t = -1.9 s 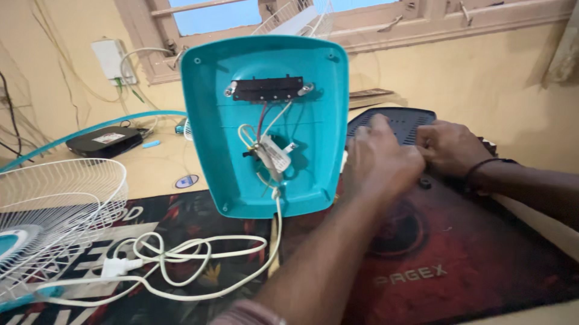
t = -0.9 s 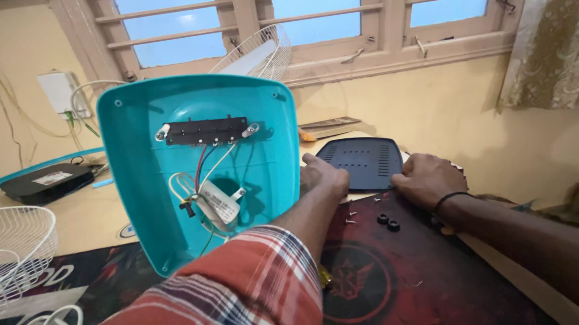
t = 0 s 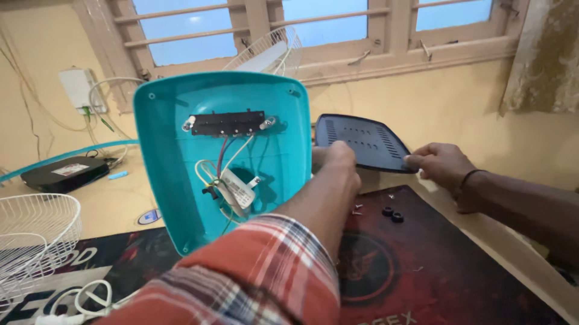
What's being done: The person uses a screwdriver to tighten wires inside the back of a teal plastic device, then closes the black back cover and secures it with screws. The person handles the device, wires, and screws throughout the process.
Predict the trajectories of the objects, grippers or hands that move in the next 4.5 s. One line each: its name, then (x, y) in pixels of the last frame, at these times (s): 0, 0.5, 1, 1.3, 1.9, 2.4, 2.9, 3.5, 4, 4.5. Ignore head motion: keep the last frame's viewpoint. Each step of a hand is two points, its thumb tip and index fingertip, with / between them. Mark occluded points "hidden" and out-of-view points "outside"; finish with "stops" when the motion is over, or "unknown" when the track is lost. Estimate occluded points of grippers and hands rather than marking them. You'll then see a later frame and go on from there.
black vented cover plate: (364, 143) (398, 101) (389, 73) (364, 74) (429, 105) (445, 123) (382, 130) (350, 130) (331, 136) (282, 155)
teal table fan base: (224, 155) (224, 155) (224, 155) (224, 155) (224, 155) (224, 155) (224, 155) (235, 163) (231, 156) (198, 159)
left hand: (346, 147)/(320, 141) (353, 111)/(334, 100) (333, 90)/(328, 61) (285, 80)/(282, 37) (326, 127)/(337, 102) (303, 103)/(303, 70) (100, 123)/(66, 99) (195, 159)/(190, 145) (197, 155)/(197, 155) (198, 158)/(202, 158)
right hand: (408, 161)/(411, 163) (437, 129)/(425, 131) (446, 110)/(437, 101) (464, 56)/(411, 70) (480, 85)/(415, 117) (507, 93)/(458, 106) (426, 115)/(389, 111) (409, 121)/(379, 121) (393, 131)/(362, 126) (354, 129)/(349, 130)

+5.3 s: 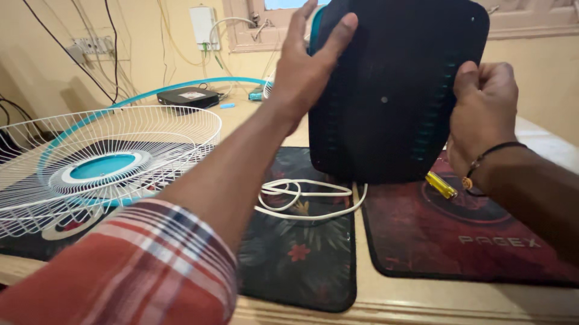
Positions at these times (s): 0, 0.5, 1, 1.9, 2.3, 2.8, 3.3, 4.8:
black vented cover plate: (389, 95) (384, 98) (385, 95) (382, 98) (382, 100) (380, 105) (383, 102) (376, 90)
teal table fan base: (317, 27) hidden hidden hidden hidden (454, 11) hidden hidden
left hand: (351, 28)/(318, 1) (331, 41)/(305, 5) (337, 17)/outside (329, 13)/outside (327, 16)/(329, 3) (330, 24)/(326, 2) (332, 20)/(323, 6) (321, 11)/(311, 22)
right hand: (467, 63)/(464, 74) (459, 59)/(465, 77) (456, 65)/(458, 80) (450, 80)/(436, 112) (455, 77)/(431, 105) (456, 85)/(430, 109) (455, 77)/(436, 94) (403, 118)/(396, 110)

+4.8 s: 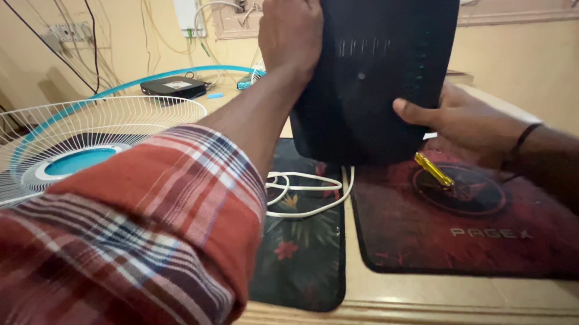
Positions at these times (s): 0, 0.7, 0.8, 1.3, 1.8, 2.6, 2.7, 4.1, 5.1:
black vented cover plate: (366, 74) (379, 49) (380, 48) (393, 43) (396, 29) (405, 25) (407, 27) (402, 44) (415, 73)
teal table fan base: hidden (305, 111) (308, 114) (317, 84) (318, 76) (324, 70) (326, 71) (325, 115) (333, 26)
white power cord with plug: (299, 193) (299, 193) (299, 193) (299, 193) (251, 181) (272, 185) stops
left hand: outside/(297, 2) outside (286, 5)/(282, 15) (377, 152)/(310, 126) (371, 147)/(346, 152) (329, 147)/(306, 126) (310, 124)/(303, 105) (375, 5)/outside outside
right hand: (394, 103)/(387, 95) (420, 54)/(402, 65) (427, 58)/(410, 65) (433, 47)/(418, 61) (443, 32)/(423, 49) (450, 31)/(429, 48) (446, 28)/(429, 46) outside outside

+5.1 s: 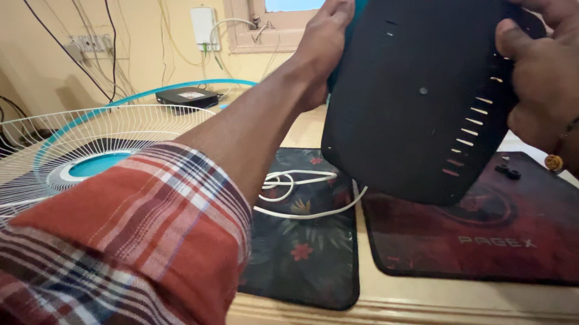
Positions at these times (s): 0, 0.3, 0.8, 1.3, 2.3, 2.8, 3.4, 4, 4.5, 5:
black vented cover plate: (422, 90) (423, 89) (421, 82) (415, 92) (416, 96) (415, 110) (414, 108) (403, 106) (400, 107) (392, 101)
left hand: (347, 4)/(367, 2) outside/(380, 20) outside/(382, 23) outside/(365, 8) (352, 5)/(377, 11) (350, 6)/(368, 5) (354, 11)/(355, 3) (343, 14)/outside (339, 19)/(340, 9) (335, 15)/(331, 19)
right hand: (502, 22)/outside (499, 24)/(500, 13) (493, 16)/(490, 8) (479, 21)/(472, 18) (482, 23)/(476, 10) (478, 40)/(478, 10) (479, 43)/(485, 26) (492, 24)/(506, 28) (487, 17)/(472, 18) (462, 29)/(475, 36)

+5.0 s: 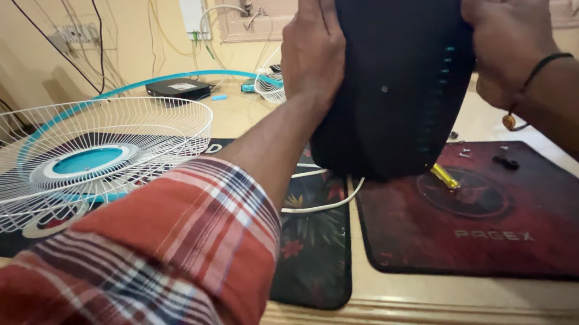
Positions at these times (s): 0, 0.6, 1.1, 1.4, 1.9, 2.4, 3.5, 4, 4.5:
black vented cover plate: (387, 88) (369, 63) (390, 45) (395, 43) (391, 40) (393, 37) (374, 61) (363, 89) (365, 90)
left hand: outside/(323, 0) outside outside/(335, 1) (353, 1)/(338, 23) (351, 1)/(326, 20) (370, 51)/(342, 67) (357, 61)/(325, 54) (345, 92)/(325, 81) (344, 94)/(324, 87)
right hand: (460, 10)/(474, 18) (421, 32)/(396, 45) (443, 4)/(420, 22) (445, 6)/(422, 21) (442, 0)/(424, 24) outside/(426, 24) (394, 99)/(381, 85) (381, 139)/(380, 119) (391, 141)/(394, 118)

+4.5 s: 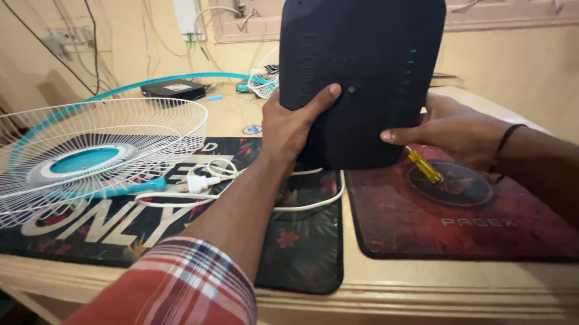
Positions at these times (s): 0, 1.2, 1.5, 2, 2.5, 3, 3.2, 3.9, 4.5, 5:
black vented cover plate: (355, 86) (340, 82) stops
small silver screw: hidden hidden hidden hidden (449, 133) (457, 120) (466, 119) (468, 102) hidden hidden
left hand: (335, 90)/(316, 84) (458, 120)/(454, 89) (446, 147)/(432, 123) (451, 144)/(442, 139) (455, 146)/(444, 140) (457, 116)/(451, 121) (464, 115)/(458, 120) (465, 100)/(456, 106) (476, 111)/(460, 118) (469, 121)/(457, 120)
right hand: (381, 136)/(384, 115) (502, 82)/(496, 86) (509, 108)/(501, 109) (490, 133)/(489, 135) (492, 138)/(490, 136) (506, 129)/(504, 124) (497, 138)/(497, 132) (477, 145)/(485, 145) (501, 134)/(497, 133) (503, 142)/(500, 133)

